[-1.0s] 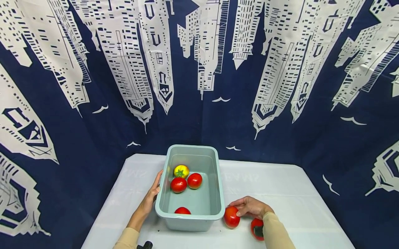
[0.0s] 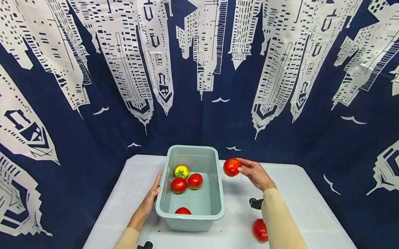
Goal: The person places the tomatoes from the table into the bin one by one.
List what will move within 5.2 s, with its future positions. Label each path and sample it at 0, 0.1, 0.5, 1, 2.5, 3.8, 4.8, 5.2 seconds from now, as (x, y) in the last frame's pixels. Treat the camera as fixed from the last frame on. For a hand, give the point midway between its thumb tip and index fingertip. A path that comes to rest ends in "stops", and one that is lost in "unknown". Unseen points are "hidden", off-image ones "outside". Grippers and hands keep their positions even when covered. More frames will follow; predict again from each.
red tomato: (232, 167) (229, 165) (214, 157) (200, 159) (192, 196) stops
right hand: (240, 164) (237, 162) (222, 154) (208, 155) (192, 163) (243, 173) (264, 220) (266, 223)

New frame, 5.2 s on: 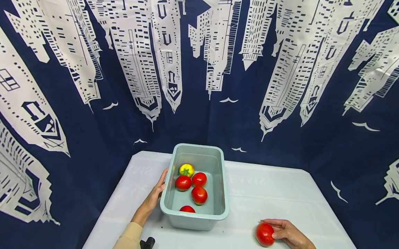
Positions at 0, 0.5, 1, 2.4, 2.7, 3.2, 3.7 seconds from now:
red tomato: (265, 234) (264, 230) (260, 223) (238, 157) (234, 153) (213, 153) (199, 156)
right hand: (270, 226) (273, 224) (268, 216) (247, 154) (243, 151) (223, 150) (208, 152)

